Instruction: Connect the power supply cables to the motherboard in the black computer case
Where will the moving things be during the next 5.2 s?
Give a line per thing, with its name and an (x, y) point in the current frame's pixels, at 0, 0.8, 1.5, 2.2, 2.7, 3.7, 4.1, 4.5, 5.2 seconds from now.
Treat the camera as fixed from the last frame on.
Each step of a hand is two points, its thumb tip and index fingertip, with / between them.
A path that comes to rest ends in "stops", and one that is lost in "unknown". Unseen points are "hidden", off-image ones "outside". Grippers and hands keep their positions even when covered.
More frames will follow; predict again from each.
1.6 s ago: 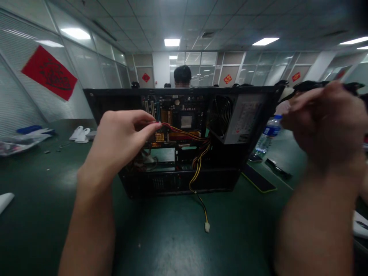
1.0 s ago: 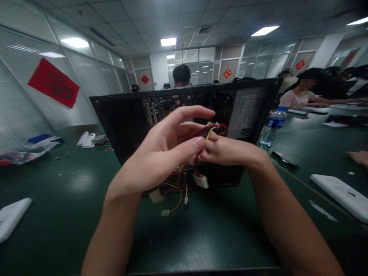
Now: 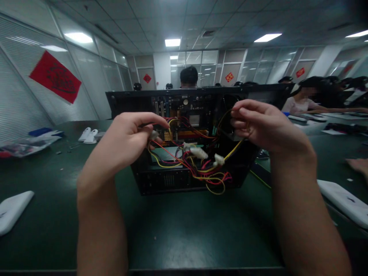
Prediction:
multicolored power cables with white connectors: (190, 157) (161, 156) (154, 147) (169, 155) (178, 156) (182, 171) (197, 160) (224, 167) (218, 161)
left hand: (158, 131)/(171, 130) (171, 116)/(166, 134) (167, 119)/(170, 119) (177, 118)/(183, 116) (166, 99)/(167, 94) (149, 116)/(150, 113) (187, 155)/(194, 129) (213, 183)/(221, 165) (223, 167)/(223, 174)
right hand: (239, 113)/(235, 110) (197, 157)/(186, 144) (206, 158)/(197, 156) (205, 129)/(182, 130) (203, 147)/(185, 141) (185, 133)/(181, 136) (228, 100)/(203, 113) (256, 94)/(215, 120) (250, 93)/(217, 88)

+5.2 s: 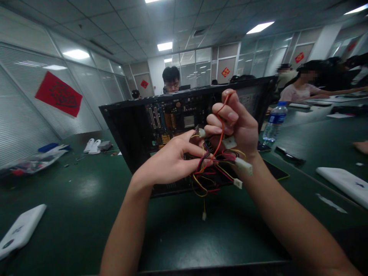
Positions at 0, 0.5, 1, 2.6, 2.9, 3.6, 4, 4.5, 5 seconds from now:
multicolored power cables with white connectors: (216, 159) (207, 160) (217, 170) (224, 205) stops
black 24-pin power connector cable: hidden hidden hidden hidden (179, 143) (185, 138) (184, 126) (189, 120) (187, 123)
left hand: (214, 166)/(216, 172) (191, 151)/(190, 157) (122, 169)/(112, 177) (173, 161)/(174, 153) unknown
right hand: (231, 93)/(200, 91) (233, 96)/(195, 122) (218, 193)/(230, 196) (192, 164)/(192, 165) (178, 134)/(185, 144) (197, 163)/(200, 161) (204, 149)/(206, 153) (191, 131)/(193, 141) (190, 127)/(193, 141)

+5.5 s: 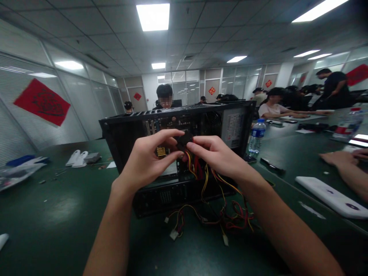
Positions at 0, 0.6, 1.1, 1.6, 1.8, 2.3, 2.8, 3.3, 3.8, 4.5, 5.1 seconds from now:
black 24-pin power connector cable: (185, 141) (187, 141) (188, 151) (186, 155) (189, 155) (193, 161) (189, 156) (186, 148) (184, 148) (182, 155) (182, 160)
left hand: (182, 154)/(182, 137) (185, 155)/(184, 135) (189, 166)/(189, 138) (187, 171)/(187, 143) (192, 172)/(194, 140) (204, 181)/(201, 148) (198, 170)/(190, 143) (194, 157)/(190, 142) (192, 155)/(191, 145) (182, 158)/(180, 166) (182, 167)/(179, 174)
right hand: (185, 145)/(187, 157) (188, 142)/(185, 155) (184, 158)/(185, 164) (189, 172)/(186, 168) (192, 171)/(189, 167) (200, 175)/(192, 170) (192, 147)/(185, 162) (191, 149)/(184, 142) (189, 156)/(182, 153) (186, 156)/(182, 155) (189, 161)/(186, 158)

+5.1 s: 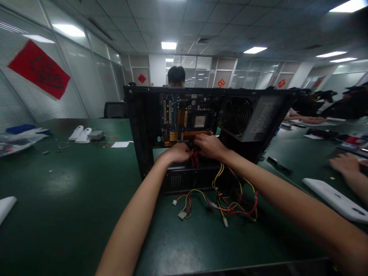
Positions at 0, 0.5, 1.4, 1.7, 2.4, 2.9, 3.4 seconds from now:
left hand: (193, 153)/(188, 160) (192, 151)/(190, 158) (194, 149)/(189, 153) (193, 149)/(188, 153) (193, 150)/(189, 153) (194, 148)/(188, 151) (191, 146)/(188, 149)

